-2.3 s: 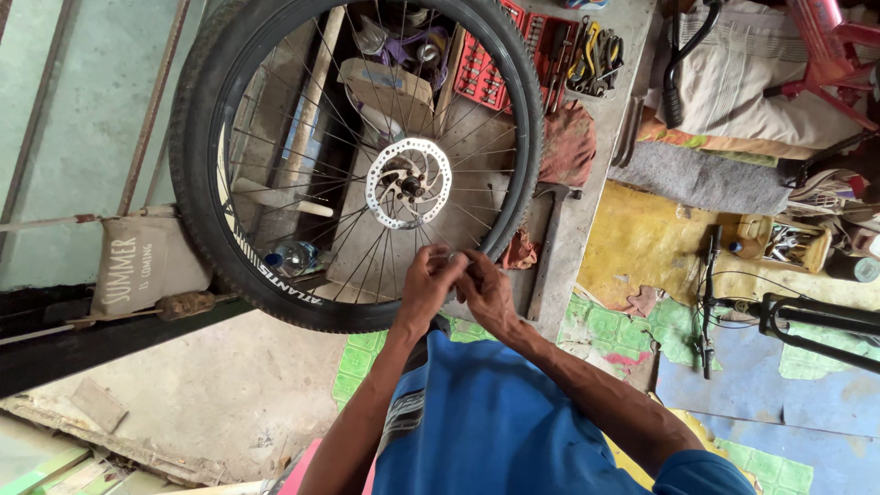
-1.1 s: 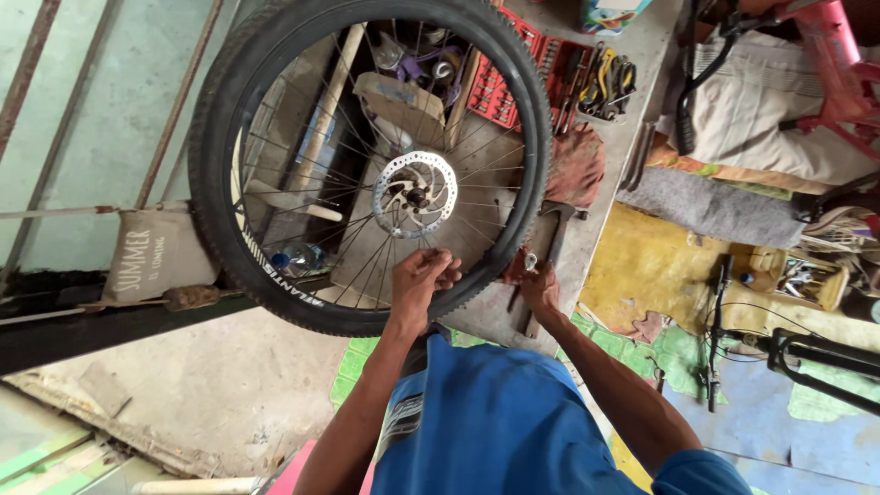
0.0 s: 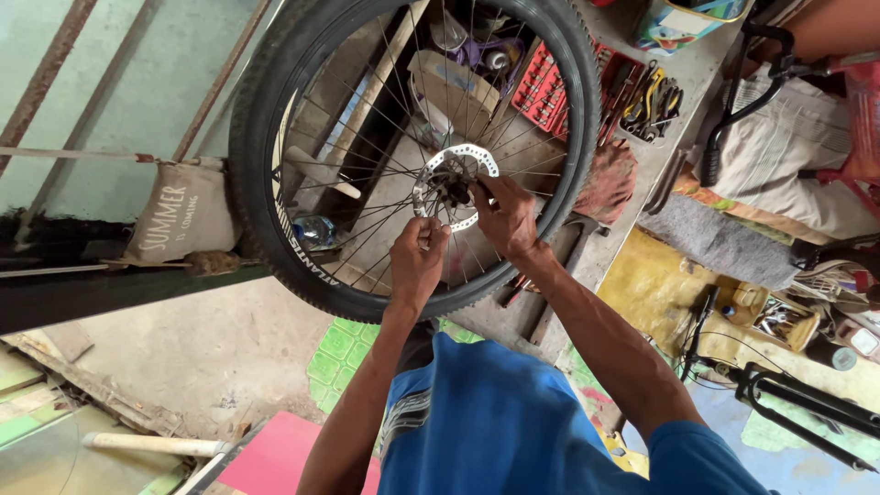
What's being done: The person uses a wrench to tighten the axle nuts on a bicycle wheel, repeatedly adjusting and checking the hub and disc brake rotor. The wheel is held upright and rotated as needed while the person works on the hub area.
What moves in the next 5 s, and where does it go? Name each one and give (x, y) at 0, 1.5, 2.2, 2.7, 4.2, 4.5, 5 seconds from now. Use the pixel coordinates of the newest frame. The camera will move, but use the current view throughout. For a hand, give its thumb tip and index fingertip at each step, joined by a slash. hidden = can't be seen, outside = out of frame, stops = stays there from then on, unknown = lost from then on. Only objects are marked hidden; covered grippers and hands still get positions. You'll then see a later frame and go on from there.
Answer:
ratchet wrench: (518, 287) (518, 287) (518, 287) (518, 287) (518, 287) (518, 287) (532, 276)
claw hammer: (567, 268) (567, 268) (574, 273) (512, 251) (575, 245) (599, 239) (595, 238)
left hand: (447, 227)/(439, 229) (443, 192)/(462, 178) (442, 192)/(458, 181) (440, 193)/(457, 182) (439, 192)/(454, 181) (438, 189)/(451, 179) (445, 226)/(443, 200)
right hand: (473, 186)/(477, 174) (457, 197)/(461, 190) (563, 261)/(584, 263) (503, 272)/(508, 263) (555, 249)/(557, 248) (586, 236)/(612, 225) (526, 259)/(531, 271)

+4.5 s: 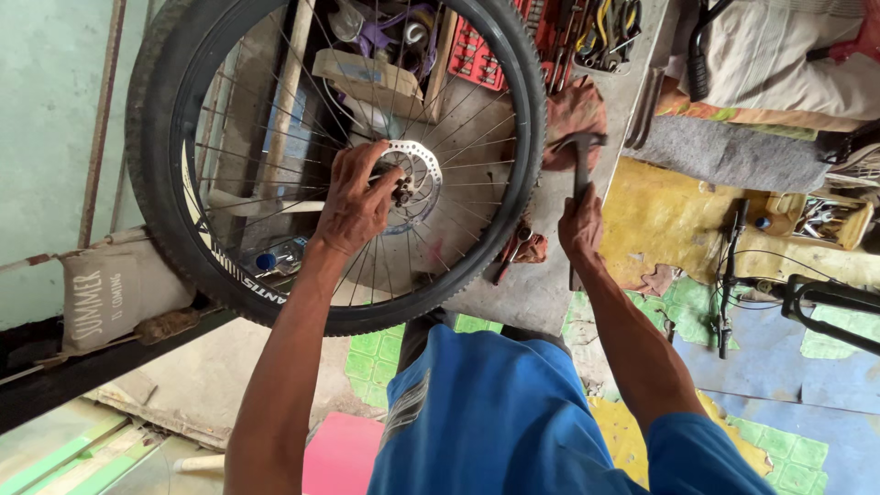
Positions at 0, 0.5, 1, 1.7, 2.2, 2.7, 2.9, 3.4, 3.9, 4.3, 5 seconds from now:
ratchet wrench: (513, 249) (518, 252) (510, 252) (419, 266) (410, 225) (386, 218) (382, 215) (384, 208) (390, 214) (395, 207) (386, 211)
left hand: (389, 186)/(398, 173) (399, 226)/(389, 200) (458, 268)/(450, 248) (438, 230)/(450, 212) (411, 208)/(417, 202) (409, 188)/(404, 165) (413, 187)/(414, 166) (412, 185)/(419, 164) (421, 180)/(417, 167) stops
right hand: (567, 192)/(594, 172) (509, 231)/(517, 241) (518, 234)/(527, 222) (464, 240)/(461, 219) (455, 193)/(458, 211) (441, 176)/(444, 194) (439, 177)/(440, 192) (429, 177)/(435, 189) (429, 192)/(430, 181) (431, 194)/(436, 188) (423, 189)/(435, 211)

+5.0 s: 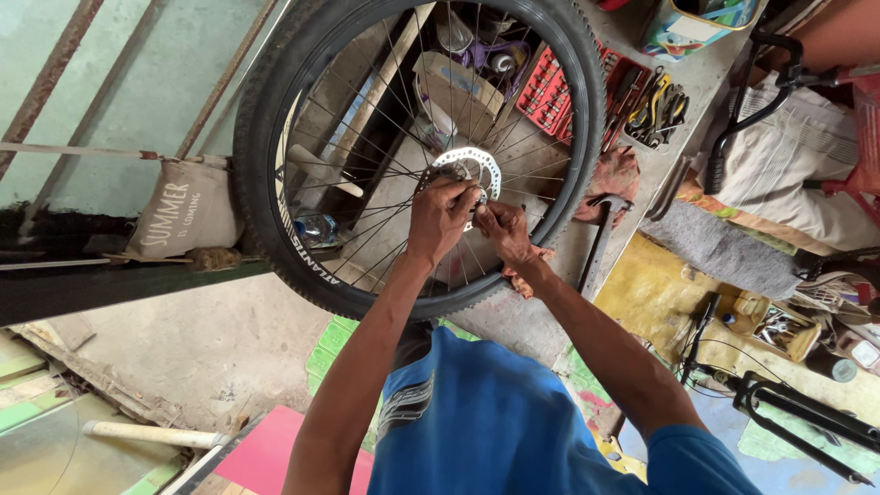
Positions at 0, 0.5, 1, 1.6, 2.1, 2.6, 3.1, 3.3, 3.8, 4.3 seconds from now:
ratchet wrench: (481, 203) (486, 197) (487, 196) (488, 200) (495, 199) (501, 202) (505, 196) (503, 194) (494, 199) (478, 189)
left hand: (478, 190)/(478, 182) (478, 192)/(476, 179) (477, 193)/(477, 181) (334, 248)/(297, 255) (304, 242)/(280, 250) (308, 248)/(287, 252) (307, 246)/(284, 248) (307, 247)/(279, 248) (421, 238)/(414, 220) (458, 181)/(456, 168)
right hand: (474, 200)/(475, 224) (484, 201)/(489, 200) (485, 202)/(492, 201) (487, 205)/(496, 202) (496, 205)/(496, 197) (503, 207)/(497, 193) (524, 193)/(532, 172) (516, 184)/(521, 160) (501, 210)/(497, 180) (469, 191)/(476, 178)

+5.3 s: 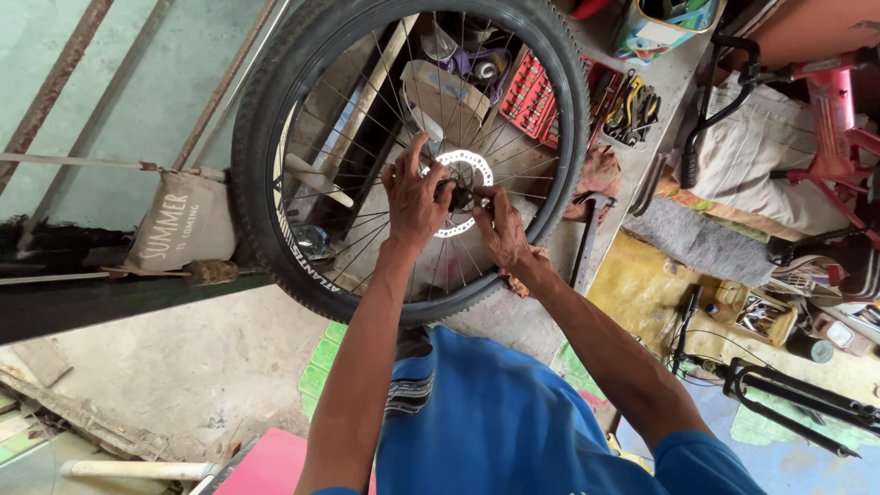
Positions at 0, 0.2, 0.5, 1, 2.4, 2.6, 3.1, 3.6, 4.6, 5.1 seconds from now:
ratchet wrench: (480, 203) (480, 203) (479, 205) (460, 238) (486, 217) (482, 217) (471, 239) (471, 238) (475, 227) (475, 223)
left hand: (454, 183)/(449, 174) (454, 181)/(449, 173) (455, 182)/(450, 173) (454, 182)/(449, 173) (452, 180)/(447, 169) (451, 180)/(446, 171) (452, 180)/(447, 171) (453, 179)/(449, 169) (476, 205)/(450, 171) (473, 206)/(451, 171)
right hand: (477, 207)/(478, 189) (475, 203)/(478, 186) (475, 204)/(476, 187) (470, 192)/(470, 191) (468, 216)/(476, 197) (465, 213)/(472, 199) (460, 213)/(470, 201) (457, 210)/(466, 199) (467, 231)/(467, 231) (468, 230)/(464, 229)

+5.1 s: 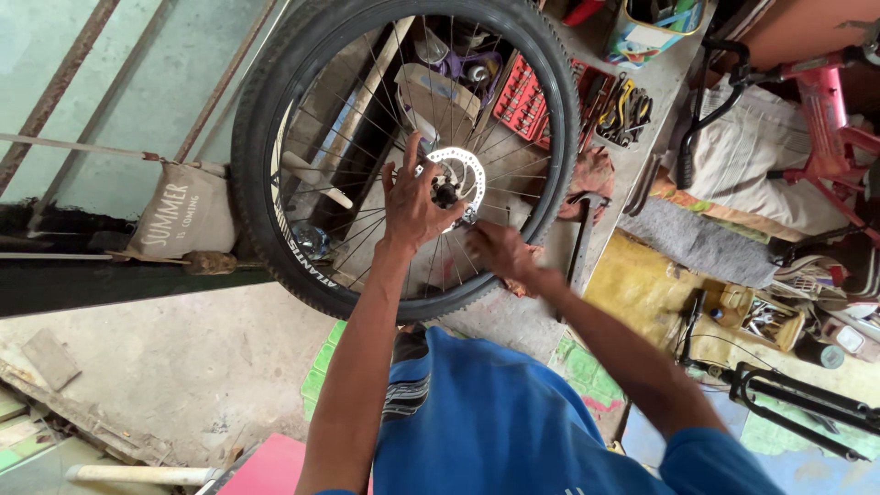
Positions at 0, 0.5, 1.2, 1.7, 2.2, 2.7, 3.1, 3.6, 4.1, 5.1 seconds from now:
ratchet wrench: (470, 221) (477, 211) (479, 210) (476, 208) (464, 234) (462, 230) (453, 232) (463, 219) stops
left hand: (467, 203)/(445, 170) (464, 202)/(444, 172) (450, 223)/(456, 225) (456, 225)/(458, 221) (450, 217)/(461, 215) (450, 210)/(456, 211) (442, 209)/(448, 216) (448, 199)/(456, 207) stops
right hand: (463, 228)/(459, 227) (479, 211)/(474, 194) (489, 212)/(485, 207) (494, 199)/(483, 195) (467, 244)/(465, 234) (458, 238)/(458, 231) (445, 238)/(443, 242) (479, 216)/(474, 209) (466, 233)/(471, 226) (475, 235)/(474, 225)

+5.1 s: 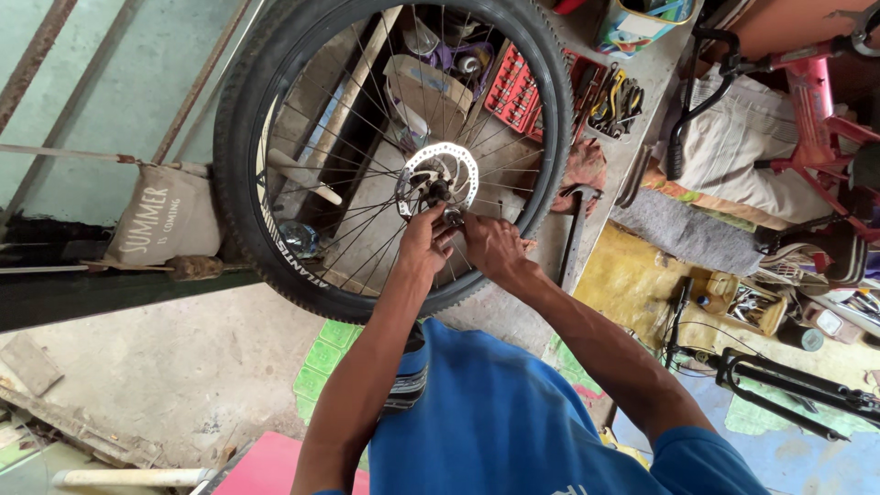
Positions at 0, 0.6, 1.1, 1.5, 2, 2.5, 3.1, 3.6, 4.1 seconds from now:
left hand: (445, 192)/(451, 203) (441, 194)/(450, 203) (440, 204)/(450, 203) (441, 205)/(447, 205) (429, 204)/(440, 203) (429, 200)/(435, 202) (428, 189)/(434, 197) stops
right hand: (468, 230)/(467, 220) (457, 232)/(462, 222) (461, 229)/(462, 219) (458, 232)/(456, 220) (445, 232)/(445, 220) (443, 231)/(441, 226) (435, 228)/(437, 234) (447, 217)/(449, 215) (448, 220)/(449, 216)

